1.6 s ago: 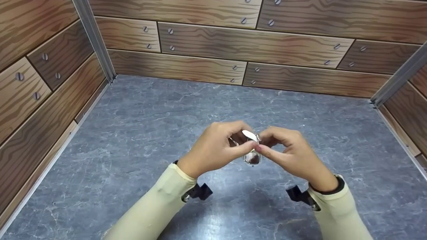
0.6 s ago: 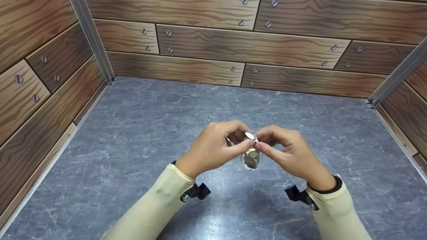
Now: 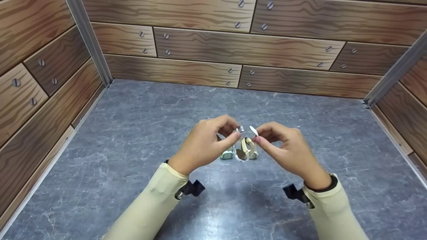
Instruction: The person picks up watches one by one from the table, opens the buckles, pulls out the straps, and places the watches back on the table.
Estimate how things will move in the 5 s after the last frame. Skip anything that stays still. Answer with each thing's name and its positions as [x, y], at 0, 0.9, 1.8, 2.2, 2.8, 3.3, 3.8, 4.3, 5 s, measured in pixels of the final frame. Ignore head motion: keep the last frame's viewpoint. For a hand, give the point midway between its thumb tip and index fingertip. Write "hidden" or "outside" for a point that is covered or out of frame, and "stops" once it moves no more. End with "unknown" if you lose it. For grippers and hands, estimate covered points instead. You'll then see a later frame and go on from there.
white wristwatch: [243, 147] [202, 137] [191, 140] [202, 134] [202, 134] [202, 134] [202, 134] [202, 134] hidden
mint green wristwatch: [228, 153] [228, 153] [228, 153] [228, 153] [228, 153] [228, 153] [228, 149] [231, 148] [234, 132]
left hand: [246, 136] [222, 128] [205, 136] [206, 125] [228, 133] [227, 153] [230, 156] [232, 156] [233, 144]
right hand: [259, 141] [236, 128] [215, 134] [236, 123] [265, 134] [252, 148] [251, 150] [251, 152] [255, 144]

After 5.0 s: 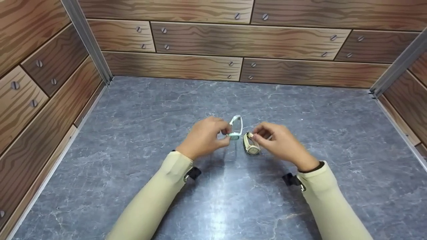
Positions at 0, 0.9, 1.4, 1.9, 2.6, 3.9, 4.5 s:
mint green wristwatch: [236, 128] [249, 124] [250, 124] [246, 129] [242, 134] stops
left hand: [235, 140] [243, 137] [243, 132] [247, 133] [244, 137] [248, 136] [244, 136]
right hand: [257, 139] [260, 128] [263, 131] [257, 135] stops

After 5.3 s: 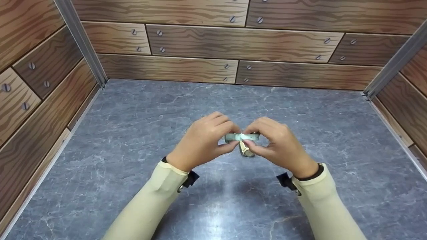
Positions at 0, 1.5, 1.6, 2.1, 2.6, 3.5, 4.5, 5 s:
left hand: [244, 140] [242, 138] [241, 138] [241, 138] [242, 140] [242, 138] [244, 140] [253, 138]
right hand: [250, 140] [250, 139] [250, 139] [249, 139] [250, 140] [259, 138] stops

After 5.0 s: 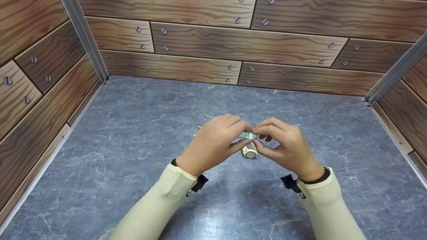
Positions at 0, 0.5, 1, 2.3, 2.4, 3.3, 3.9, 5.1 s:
mint green wristwatch: [248, 137] [245, 140] [245, 145] [248, 149] [249, 149] [244, 147] [248, 151] [243, 156]
left hand: [257, 139] [254, 143] [251, 148] [257, 146] [257, 146] [254, 152] [256, 155] [253, 153]
right hand: [259, 139] [258, 143] [257, 148] [265, 144] [265, 144] [259, 153] stops

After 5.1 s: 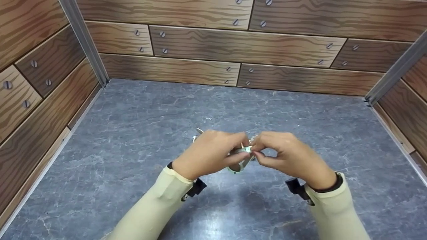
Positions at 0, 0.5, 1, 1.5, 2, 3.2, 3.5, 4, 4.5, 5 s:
mint green wristwatch: [242, 157] [242, 157] [245, 155] [246, 148] [248, 150] [244, 149] [245, 147] [243, 144] stops
left hand: [251, 154] [251, 153] [253, 149] [255, 150] [256, 151] [252, 152] [253, 150] [250, 146] [254, 144] [255, 146]
right hand: [258, 156] [263, 154] [267, 148] [257, 150] [259, 152] [256, 151] [255, 149] [255, 147] [257, 142] [257, 146]

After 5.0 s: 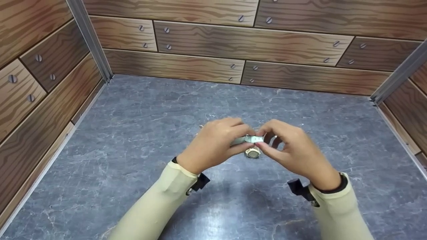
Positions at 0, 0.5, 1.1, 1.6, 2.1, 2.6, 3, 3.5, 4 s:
mint green wristwatch: [250, 141] [250, 141] [250, 145] [252, 147] [250, 147] stops

